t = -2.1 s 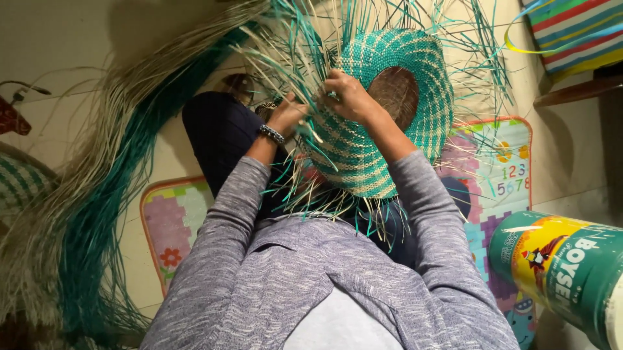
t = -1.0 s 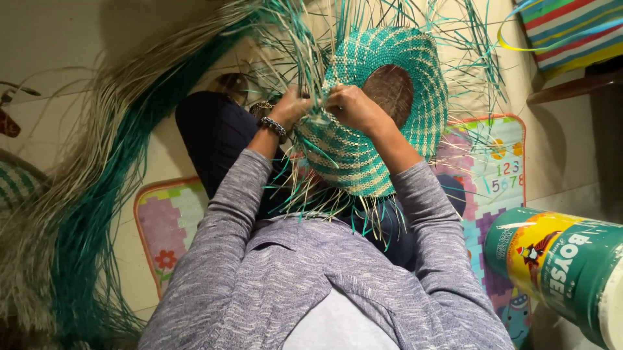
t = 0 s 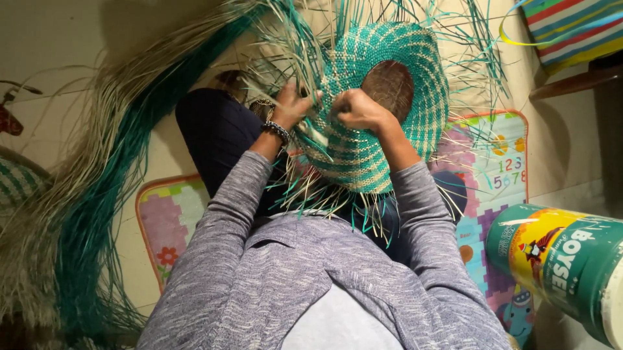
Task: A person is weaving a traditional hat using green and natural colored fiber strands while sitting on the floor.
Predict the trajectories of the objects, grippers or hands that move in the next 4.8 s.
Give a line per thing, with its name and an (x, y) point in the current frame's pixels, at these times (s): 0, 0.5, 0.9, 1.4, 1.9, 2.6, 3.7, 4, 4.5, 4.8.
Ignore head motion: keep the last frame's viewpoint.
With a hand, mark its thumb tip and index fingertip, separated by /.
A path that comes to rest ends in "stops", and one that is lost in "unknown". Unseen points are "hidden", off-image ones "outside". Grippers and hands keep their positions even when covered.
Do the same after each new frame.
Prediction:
green and natural woven hat: (380, 103) (385, 104) (385, 106) (384, 106) (386, 110) (392, 106) (384, 106) stops
left hand: (322, 95)/(315, 92) (302, 61)/(294, 70) (304, 122)/(317, 104) (318, 108)/(315, 115) (332, 106)/(316, 107) (304, 97)/(293, 112) (297, 116)/(300, 119) (295, 118)/(296, 120) (292, 118)/(297, 117) (297, 114)/(300, 114)
right hand: (340, 115)/(332, 115) (342, 147)/(331, 150) (329, 127)/(325, 126) (326, 107)/(321, 96) (338, 94)/(340, 88) (274, 150)/(272, 149) (306, 119)/(300, 110) (302, 110)/(307, 100) (302, 103)/(308, 100) (300, 120)/(303, 116)

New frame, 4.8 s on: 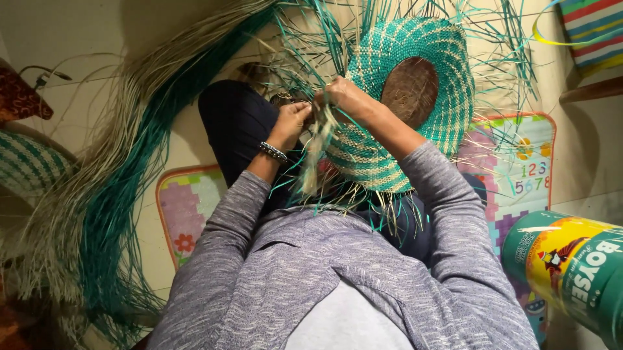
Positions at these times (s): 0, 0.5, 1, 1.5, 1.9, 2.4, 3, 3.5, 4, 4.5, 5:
left hand: (313, 109)/(316, 109) (313, 113)/(315, 111) (313, 108)/(316, 109) (311, 110)/(310, 106) (321, 112)/(324, 114) (320, 106)/(319, 110) (316, 103)/(315, 110) (323, 104)/(317, 110) (322, 105)/(311, 106) (316, 102)/(311, 99) (299, 112)/(314, 106)
right hand: (316, 115)/(320, 110) (310, 101)/(323, 91) (317, 111)/(322, 106) (312, 103)/(325, 98) (328, 107)/(325, 106) (328, 113)/(324, 112) (326, 106)/(324, 105) (324, 99)/(330, 96) (324, 93)/(333, 89) (325, 88)/(327, 88) (332, 104)/(338, 101)

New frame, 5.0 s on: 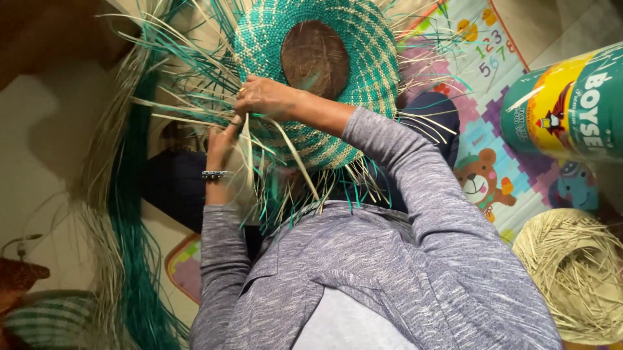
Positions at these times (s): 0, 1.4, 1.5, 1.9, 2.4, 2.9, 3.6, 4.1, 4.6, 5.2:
left hand: (236, 136)/(244, 123) (238, 118)/(239, 127) (240, 115)/(240, 131) (234, 118)/(237, 112) (235, 119)/(238, 111) (238, 113)/(231, 118) (238, 109)/(241, 112) (235, 109)/(236, 111) (233, 113)/(236, 110) (240, 101)/(234, 104)
right hand: (243, 116)/(245, 112) (244, 112)/(247, 112) (228, 109)/(233, 107) (235, 106)/(236, 104) (235, 104)/(239, 103) (232, 104)/(235, 104) (254, 108)/(250, 109) (228, 86)/(229, 88) (238, 105)/(242, 104) (266, 132)/(255, 142)

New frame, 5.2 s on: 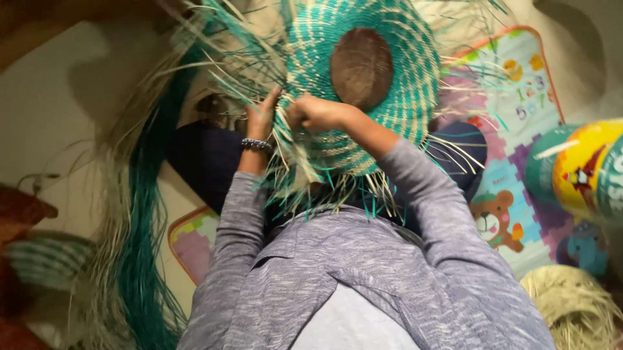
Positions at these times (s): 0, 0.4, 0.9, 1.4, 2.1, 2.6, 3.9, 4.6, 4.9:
left hand: (284, 89)/(275, 91) (281, 95)/(291, 99) (286, 98)/(286, 97) (285, 97)/(274, 114) (273, 123)/(276, 127) (271, 121)/(275, 122) (275, 119)/(277, 115) (273, 116)/(277, 113) (271, 116)/(274, 118)
right hand: (305, 123)/(293, 131) (297, 104)/(295, 97) (301, 95)/(286, 87) (282, 74)/(280, 73) (271, 165)/(265, 167) (321, 121)/(295, 87) (257, 106)/(248, 97) (278, 127)/(278, 112) (274, 109)/(275, 104)

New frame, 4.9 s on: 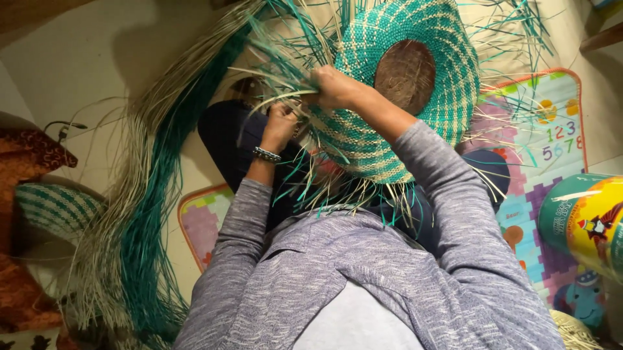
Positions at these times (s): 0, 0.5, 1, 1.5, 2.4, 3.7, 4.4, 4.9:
left hand: (303, 109)/(305, 111) (308, 107)/(309, 100) (305, 101)/(310, 97) (309, 100)/(307, 109) (313, 100)/(303, 109) (317, 98)/(318, 101) (318, 94)/(315, 107) (319, 99)/(325, 99)
right hand: (309, 102)/(310, 97) (321, 89)/(313, 83) (319, 87)/(310, 83) (316, 93)/(310, 87) (322, 98)/(316, 96) (318, 83)/(321, 83) stops

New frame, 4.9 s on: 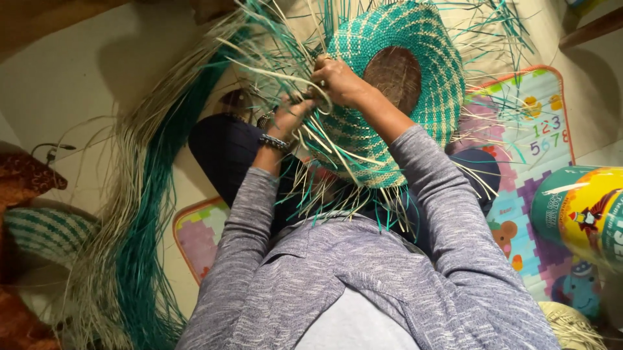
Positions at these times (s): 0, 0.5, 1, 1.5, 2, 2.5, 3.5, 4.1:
left hand: (311, 105)/(317, 106) (310, 105)/(316, 107) (320, 99)/(320, 99) (316, 98)/(315, 96) (315, 100)/(304, 107) (301, 93)/(318, 98) (319, 103)/(303, 111) (297, 121)/(297, 129)
right hand: (311, 91)/(312, 88) (313, 88)/(314, 87) (320, 95)/(321, 95) (320, 99)/(323, 97) (326, 126)/(313, 131) (328, 106)/(325, 97) (320, 80)/(316, 89) (279, 172)/(276, 172)

